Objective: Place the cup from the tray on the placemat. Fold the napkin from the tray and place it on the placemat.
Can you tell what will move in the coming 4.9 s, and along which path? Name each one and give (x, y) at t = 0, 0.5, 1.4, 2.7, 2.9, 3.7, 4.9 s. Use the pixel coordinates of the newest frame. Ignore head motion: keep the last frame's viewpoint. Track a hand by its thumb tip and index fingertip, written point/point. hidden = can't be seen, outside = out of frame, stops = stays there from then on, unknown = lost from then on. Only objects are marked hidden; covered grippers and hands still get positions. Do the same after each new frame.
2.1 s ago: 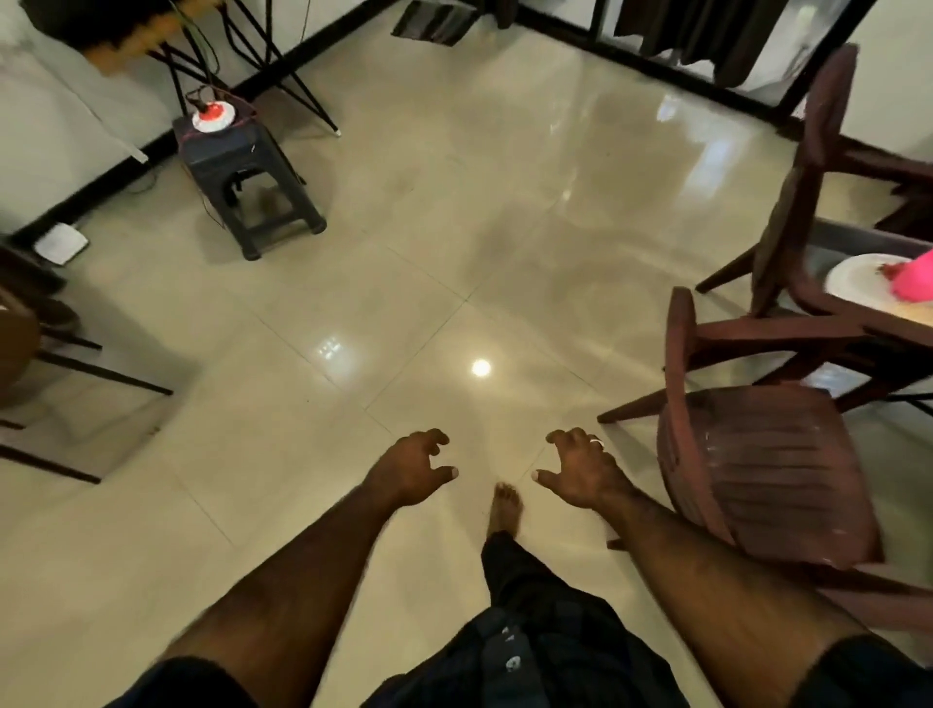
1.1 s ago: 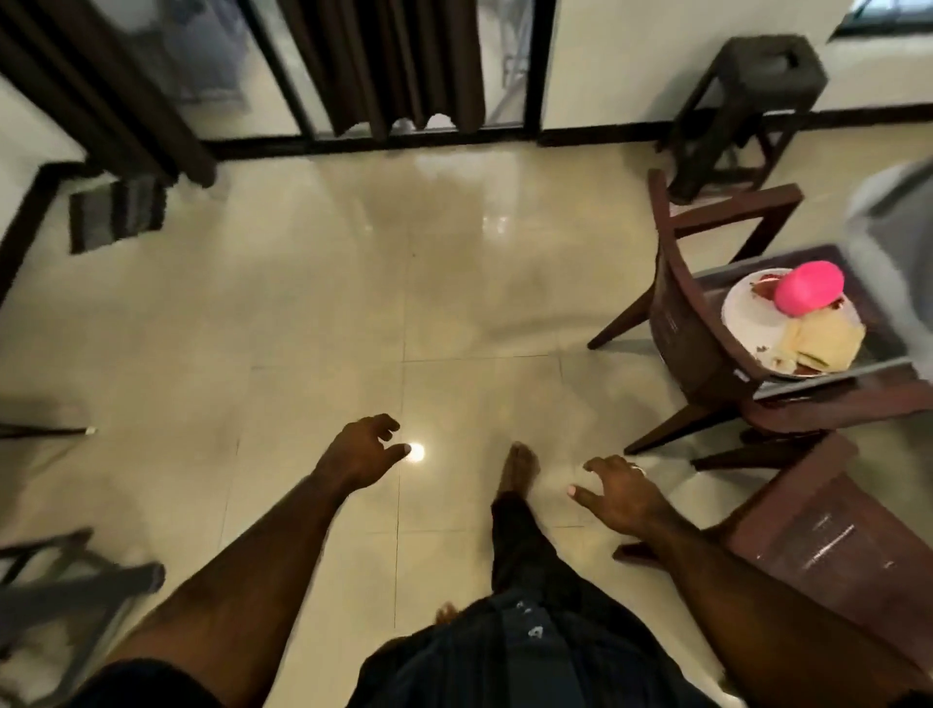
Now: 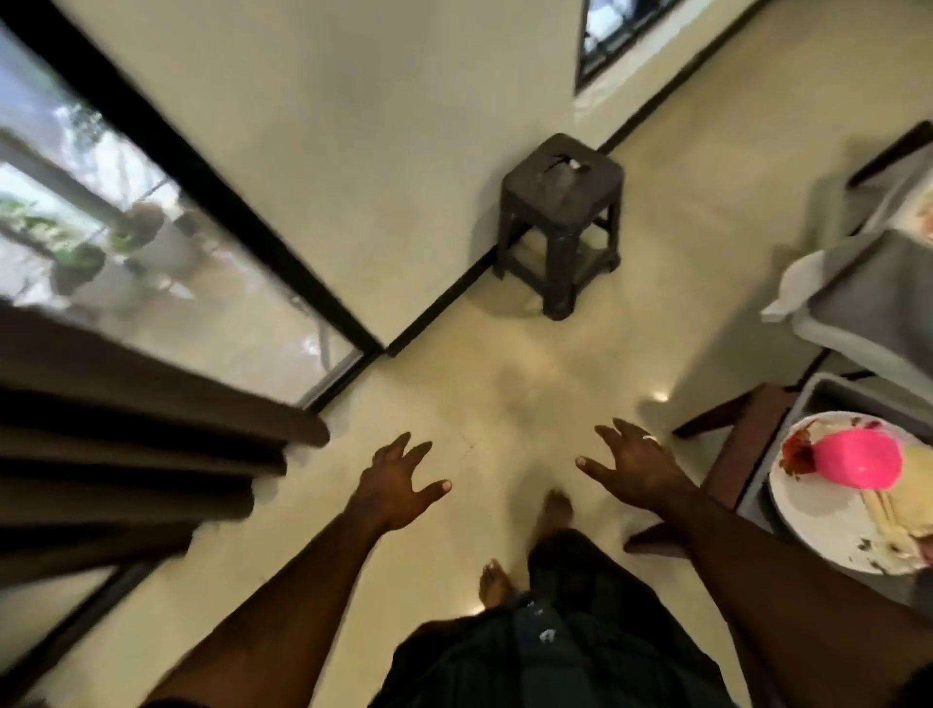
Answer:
beige napkin: (907, 496) (907, 496) (907, 496) (931, 509) outside outside outside
left hand: (448, 484)/(427, 443) (579, 260)/(562, 243) (866, 340)/(887, 334) (922, 498)/outside outside outside outside
right hand: (578, 458)/(600, 426) (669, 268)/(695, 264) (859, 436)/(862, 481) outside outside outside outside

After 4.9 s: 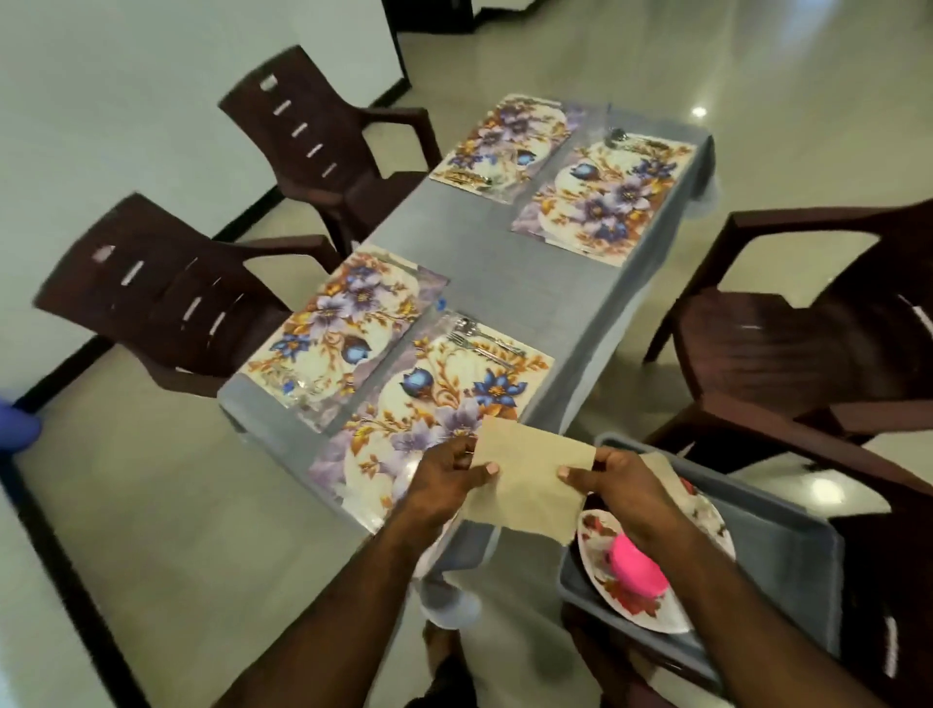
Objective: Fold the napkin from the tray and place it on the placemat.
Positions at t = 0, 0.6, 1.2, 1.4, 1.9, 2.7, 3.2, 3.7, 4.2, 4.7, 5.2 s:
beige napkin: (528, 479) (380, 396) (405, 407) (405, 407) (413, 418) (408, 432) (417, 427) (394, 429) (393, 433) (398, 431) (392, 425)
left hand: (494, 469)/(493, 452) (337, 410)/(354, 398) (373, 443)/(378, 413) (390, 457)/(389, 424) (388, 464)/(391, 440) (368, 436)/(373, 423) (401, 474)/(408, 435) (390, 467)/(377, 417) (397, 493)/(375, 426) (387, 477)/(386, 444) (379, 502)/(395, 445)
right hand: (561, 475)/(559, 464) (437, 429)/(415, 412) (449, 424)/(462, 416) (428, 412)/(459, 396) (441, 403)/(452, 392) (458, 411)/(454, 413) (476, 459)/(481, 427) (418, 458)/(424, 415) (422, 448)/(429, 406) (440, 471)/(426, 434) (445, 481)/(425, 438)

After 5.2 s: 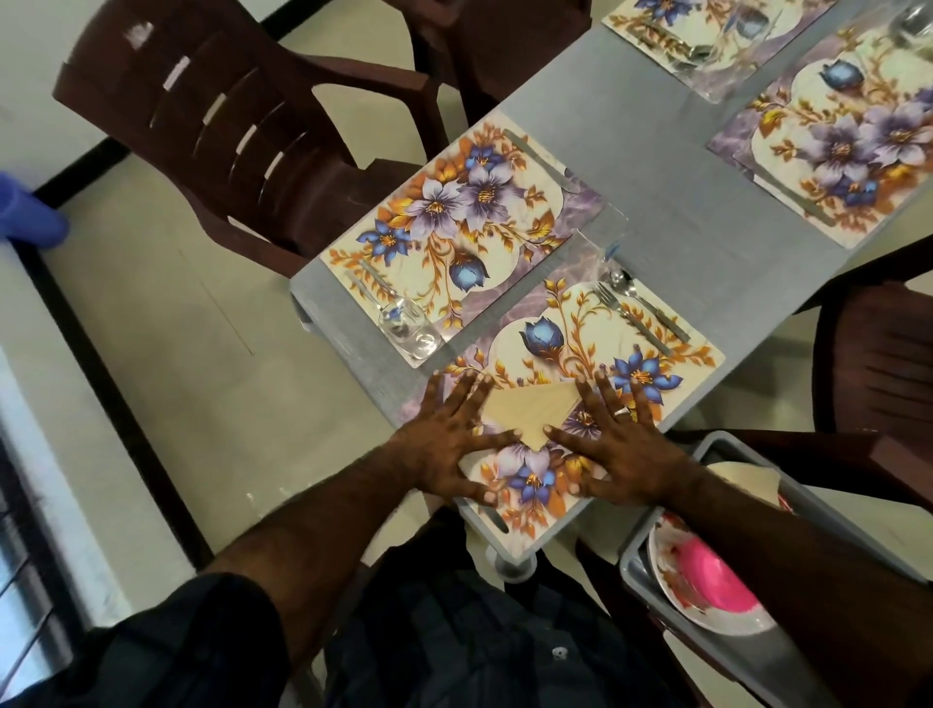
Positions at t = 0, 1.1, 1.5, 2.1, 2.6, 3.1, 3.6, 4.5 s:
beige napkin: (531, 409) (541, 381) (533, 378) (536, 382) (540, 383) (545, 383) (598, 366) (667, 277)
left hand: (496, 488)/(519, 423) (491, 415)/(498, 401) (534, 471)/(513, 402) (482, 437)/(466, 394) (497, 377)/(525, 346) (527, 392)/(500, 359) (582, 377)/(574, 362) (657, 243)/(676, 226)
right hand: (571, 481)/(553, 420) (601, 430)/(593, 400) (536, 472)/(547, 407) (592, 447)/(607, 395) (573, 389)/(557, 361) (586, 399)/(588, 363) (622, 391)/(621, 377) (708, 294)/(726, 288)

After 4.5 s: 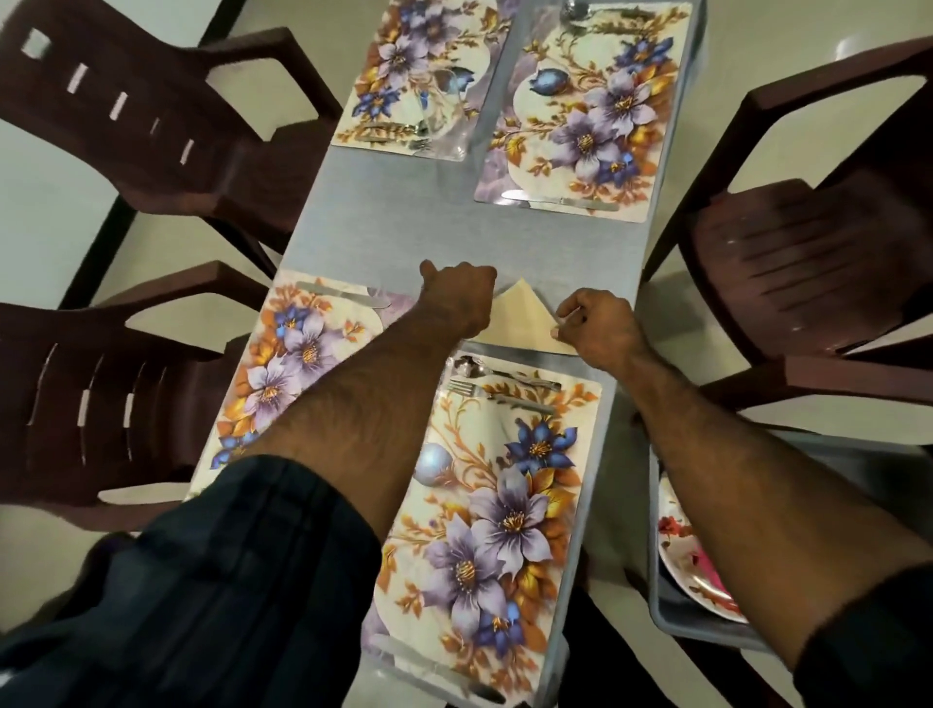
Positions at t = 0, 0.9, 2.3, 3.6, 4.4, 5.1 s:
beige napkin: (519, 321) (551, 342) (516, 333) stops
beige napkin: outside outside (883, 524) hidden hidden outside
left hand: (474, 319)/(483, 293) (546, 362)/(537, 321) (737, 478)/(706, 448) outside/(772, 675) outside (8, 687)/(45, 664)
right hand: (549, 335)/(560, 321) (649, 371)/(666, 358) (797, 532)/(800, 528) (879, 671)/(870, 652) outside (21, 591)/(29, 588)

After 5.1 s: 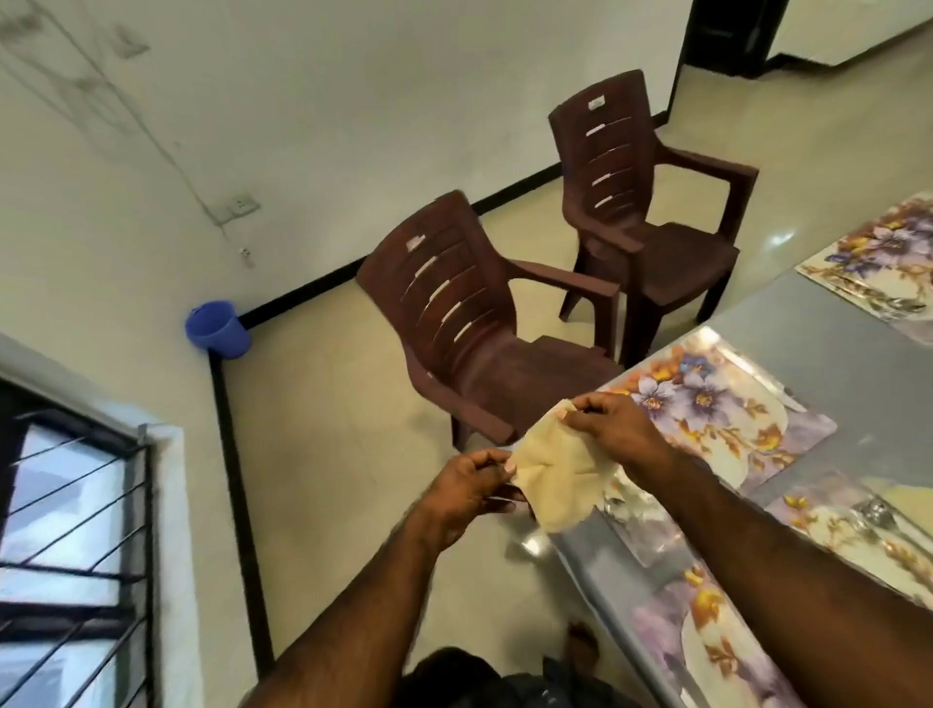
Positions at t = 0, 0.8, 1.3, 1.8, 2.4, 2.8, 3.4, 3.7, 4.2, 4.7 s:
beige napkin: (560, 467) (675, 400) (670, 417) (690, 442) (701, 434) (691, 440) (670, 426) (670, 441) (667, 437) (671, 443)
left hand: (514, 465)/(520, 468) (654, 380)/(657, 378) (642, 397)/(643, 380) (654, 423)/(654, 408) (652, 420)/(655, 406) (650, 418)/(650, 407) (645, 394)/(651, 391) (638, 430)/(673, 415) (630, 431)/(638, 416) (634, 437)/(652, 421)
right hand: (560, 416)/(562, 418) (720, 410)/(725, 415) (713, 419)/(719, 416) (722, 463)/(736, 458) (730, 458)/(751, 451) (733, 459)/(746, 454) (676, 456)/(699, 456) (706, 464)/(733, 456) (700, 458)/(713, 458) (698, 465)/(710, 449)

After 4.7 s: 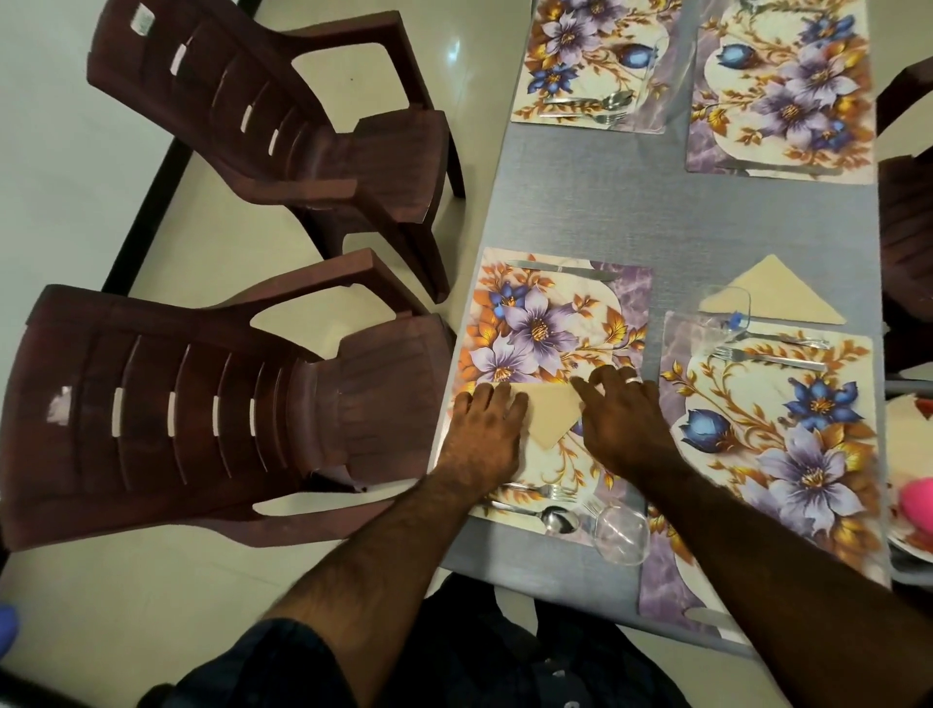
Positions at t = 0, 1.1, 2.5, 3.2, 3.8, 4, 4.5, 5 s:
beige napkin: (550, 410) (542, 412) (558, 360) (556, 359) (568, 356) (566, 366) (513, 343) (440, 480)
left hand: (516, 437)/(517, 400) (518, 405)/(518, 380) (513, 415)/(495, 369) (510, 374)/(541, 320) (548, 380)/(528, 364) (530, 383)/(534, 365) (475, 344)/(461, 322) (438, 443)/(436, 439)
right hand: (587, 414)/(582, 384) (558, 411)/(562, 377) (603, 411)/(614, 361) (598, 373)/(564, 319) (590, 384)/(599, 332) (587, 386)/(590, 324) (532, 364)/(536, 348) (472, 443)/(470, 464)

